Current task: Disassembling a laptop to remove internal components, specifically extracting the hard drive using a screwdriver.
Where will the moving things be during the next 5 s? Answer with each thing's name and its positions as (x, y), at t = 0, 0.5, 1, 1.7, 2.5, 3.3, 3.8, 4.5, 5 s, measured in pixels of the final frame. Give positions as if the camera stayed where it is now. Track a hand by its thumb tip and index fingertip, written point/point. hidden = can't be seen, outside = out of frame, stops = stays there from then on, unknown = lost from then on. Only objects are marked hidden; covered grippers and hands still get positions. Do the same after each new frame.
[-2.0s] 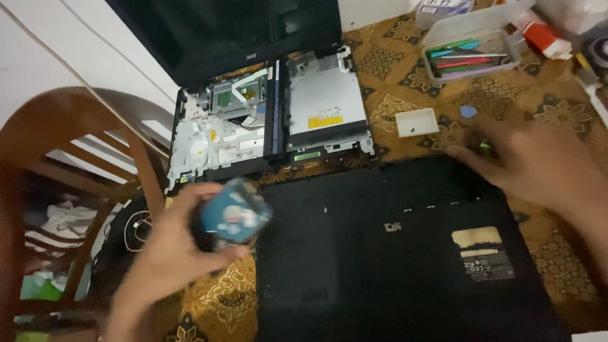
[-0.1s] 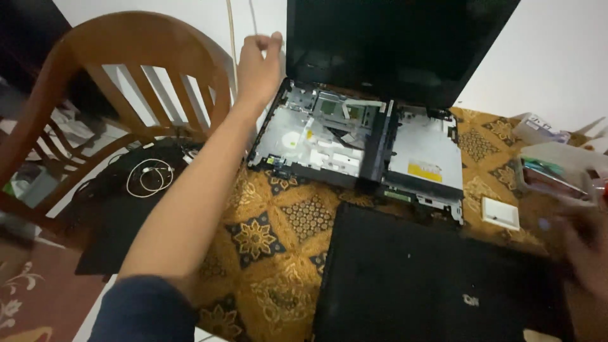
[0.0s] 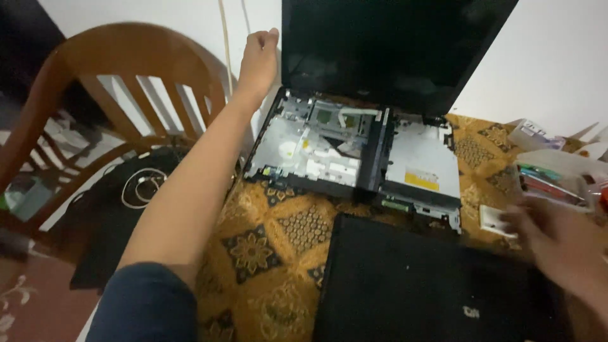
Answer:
open disassembled laptop: (361, 133) (359, 130) (357, 131) (359, 121) (354, 118) (348, 121) (356, 114) stops
small clear screw tray: (410, 123) (410, 123) (410, 123) (410, 123) (410, 123) (401, 112) (398, 113) outside (533, 94)
left hand: (271, 31)/(269, 33) (284, 13)/(292, 21) (292, 20)/(286, 27) (292, 17)/(297, 28) (292, 14)/(288, 21) (287, 21)/(284, 32) (383, 131)/(365, 106) (388, 230)/(391, 215) (395, 228)/(391, 220)
right hand: (513, 206)/(505, 211) (458, 151)/(452, 163) (448, 146)/(438, 164) (447, 135)/(435, 156) (445, 126)/(437, 136) (419, 117)/(413, 93) (407, 113)/(398, 99) outside (530, 116)/(533, 95)

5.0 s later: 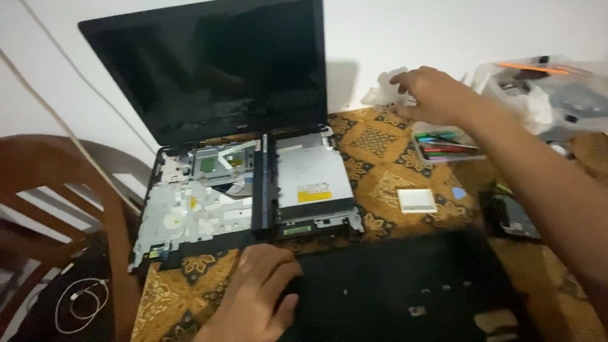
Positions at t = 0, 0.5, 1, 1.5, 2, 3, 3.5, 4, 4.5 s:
small clear screw tray: (394, 87) (418, 89) (417, 92) (372, 119) (415, 173) (424, 176) (424, 176) (425, 170) (453, 129)
small plastic box with purple label: (388, 101) (415, 106) (414, 107) (371, 126) (414, 178) (426, 179) stops
clear case of colored tools: (447, 145) (447, 145) (447, 145) (447, 145) (447, 145) (429, 128) (423, 112) stops
left hand: (299, 289)/(301, 271) (302, 282)/(305, 268) (304, 283)/(307, 265) (301, 281)/(304, 265) (299, 281)/(306, 265) (304, 280)/(306, 263) stops
right hand: (398, 109)/(394, 89) (417, 107)/(418, 85) (408, 115)/(412, 96) (379, 133)/(370, 118) (419, 191)/(406, 166) (449, 144)/(450, 146) (451, 121)/(450, 117) (419, 183)/(412, 156) (451, 142)/(447, 116)

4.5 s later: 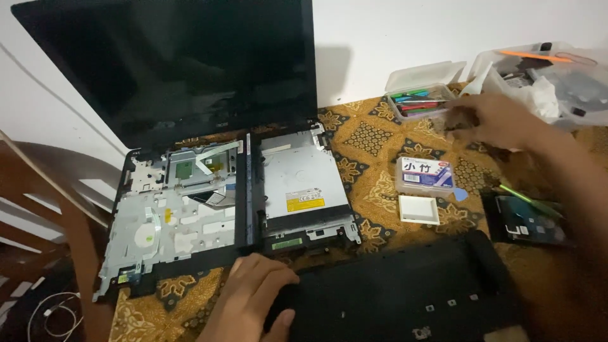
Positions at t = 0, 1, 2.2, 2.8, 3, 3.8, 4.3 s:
hard drive in black caddy: (527, 219) (527, 219) (527, 219) (527, 219) (526, 220) (521, 196) (367, 107)
small plastic box with purple label: (426, 177) (421, 179) (400, 152) stops
left hand: (300, 301)/(299, 278) (299, 302)/(301, 278) (295, 297)/(296, 278) (286, 311)/(292, 287) (287, 312)/(292, 286) (291, 325)/(299, 290) (296, 315)/(299, 286)
right hand: (451, 138)/(446, 110) (439, 191)/(425, 162) (504, 189)/(486, 175) (534, 255)/(522, 171) (530, 253)/(509, 182) (526, 222)/(513, 176) (351, 107)/(373, 91)

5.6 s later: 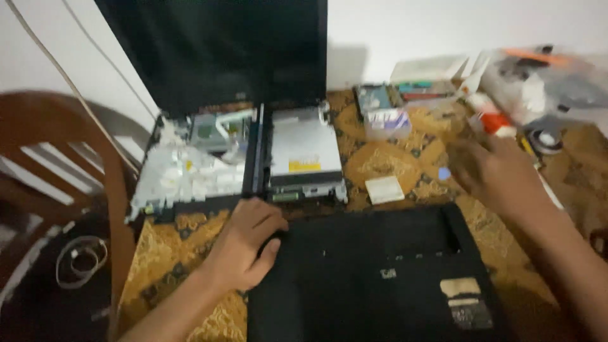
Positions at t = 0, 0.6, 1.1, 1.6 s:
green screwdriver: hidden hidden (502, 153) (484, 173)
left hand: (280, 239)/(286, 235) (378, 256)/(370, 240) (384, 250)/(385, 238) (371, 229)/(378, 226)
right hand: (456, 167)/(458, 140) (489, 162)/(495, 152) (490, 169)/(500, 150) (473, 179)/(502, 152)

